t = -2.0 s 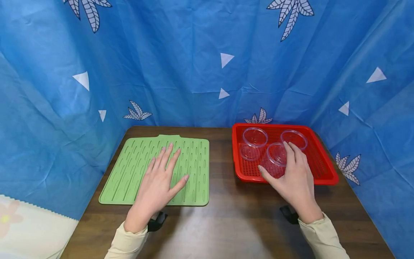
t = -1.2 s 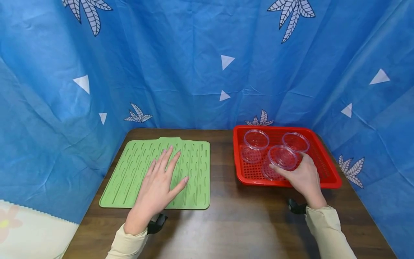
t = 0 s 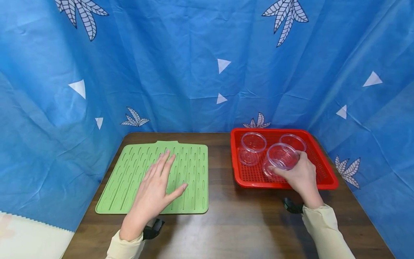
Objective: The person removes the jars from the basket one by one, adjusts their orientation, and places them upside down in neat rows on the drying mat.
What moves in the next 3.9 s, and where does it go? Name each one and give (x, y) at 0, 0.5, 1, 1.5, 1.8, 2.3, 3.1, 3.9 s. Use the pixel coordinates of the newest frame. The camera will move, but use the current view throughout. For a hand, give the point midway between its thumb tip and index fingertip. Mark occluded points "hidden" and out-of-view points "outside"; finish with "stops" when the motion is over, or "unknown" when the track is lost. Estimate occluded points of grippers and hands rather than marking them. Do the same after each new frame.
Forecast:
clear plastic jar: (279, 160) (277, 153) (258, 146) (236, 144) (232, 146) (225, 147) (219, 147) (218, 148)
left hand: (179, 171) (178, 165) (184, 153) (195, 149) (205, 149) (210, 147) (205, 148) (202, 150)
right hand: (287, 161) (281, 151) (260, 145) (234, 145) (222, 146) (211, 143) (204, 151) (242, 139)

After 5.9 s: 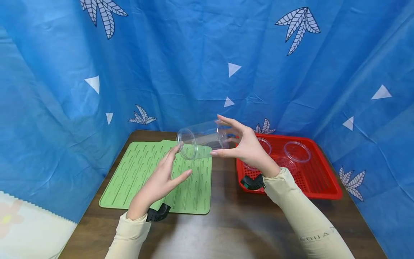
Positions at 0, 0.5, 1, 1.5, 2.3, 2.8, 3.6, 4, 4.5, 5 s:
clear plastic jar: (202, 140) (187, 133) (168, 132) (149, 135) (140, 143) stops
left hand: (185, 157) (162, 171) (141, 188) (134, 194) (134, 196) (135, 196) stops
right hand: (214, 133) (189, 128) (167, 127) (147, 130) (133, 137) (131, 142) (137, 135) (139, 130) (154, 118) (190, 108)

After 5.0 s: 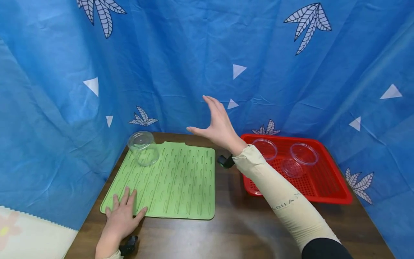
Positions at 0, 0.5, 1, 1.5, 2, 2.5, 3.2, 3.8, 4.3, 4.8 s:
clear plastic jar: (262, 154) (262, 154) (262, 154) (262, 154) (262, 154) (262, 157) (262, 157) (265, 155) (271, 146) (268, 139)
left hand: (139, 200) (138, 200) (139, 201) (138, 201) (138, 201) (137, 200) (137, 200) (137, 200) (143, 189) (161, 161)
right hand: (194, 111) (237, 107) (268, 121) (275, 140) (269, 147) (266, 151) (266, 155) (268, 153) (274, 143) (268, 138)

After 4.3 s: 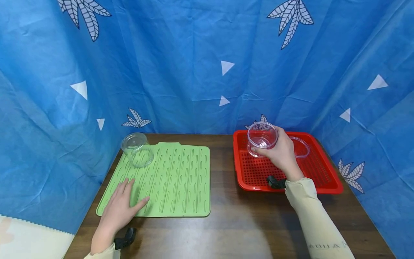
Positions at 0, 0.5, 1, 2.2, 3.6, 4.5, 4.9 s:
clear plastic jar: (261, 140) (257, 133) (243, 133) (232, 136) (222, 144) (222, 149) (221, 149)
left hand: (139, 190) (155, 160) (184, 144) (215, 135) (207, 144) (204, 148) (202, 147)
right hand: (265, 138) (258, 132) (242, 132) (215, 134) (223, 149) (237, 143) (234, 143)

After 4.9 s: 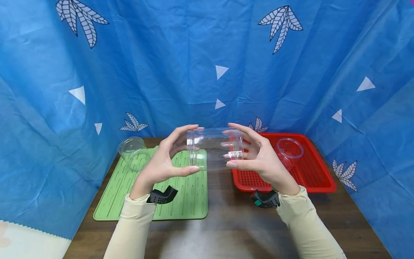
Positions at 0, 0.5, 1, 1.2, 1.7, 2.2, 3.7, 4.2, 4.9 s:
clear plastic jar: (215, 149) (211, 145) (204, 136) (201, 136) (194, 133) (182, 136) (164, 154) stops
left hand: (198, 148) (188, 143) (182, 159) (176, 166) (149, 181) (129, 199) (125, 203) stops
right hand: (228, 143) (226, 137) (212, 130) (206, 129) (194, 127) (181, 130) (154, 149) (155, 150) (156, 143)

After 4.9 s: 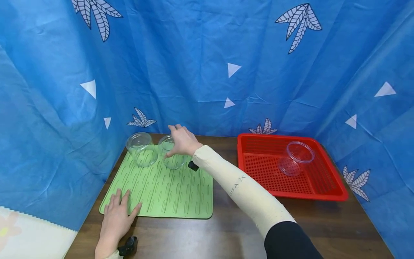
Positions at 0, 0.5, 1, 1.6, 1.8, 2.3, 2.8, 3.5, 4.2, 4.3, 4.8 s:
clear plastic jar: (296, 158) (296, 158) (296, 158) (296, 158) (296, 158) (296, 158) (296, 158) (295, 157) (296, 156) (296, 155) (300, 141)
right hand: (164, 141) (171, 127) (202, 107) (258, 103) (276, 106) (305, 127) (306, 145) (303, 159) (304, 156) (305, 154) (307, 137)

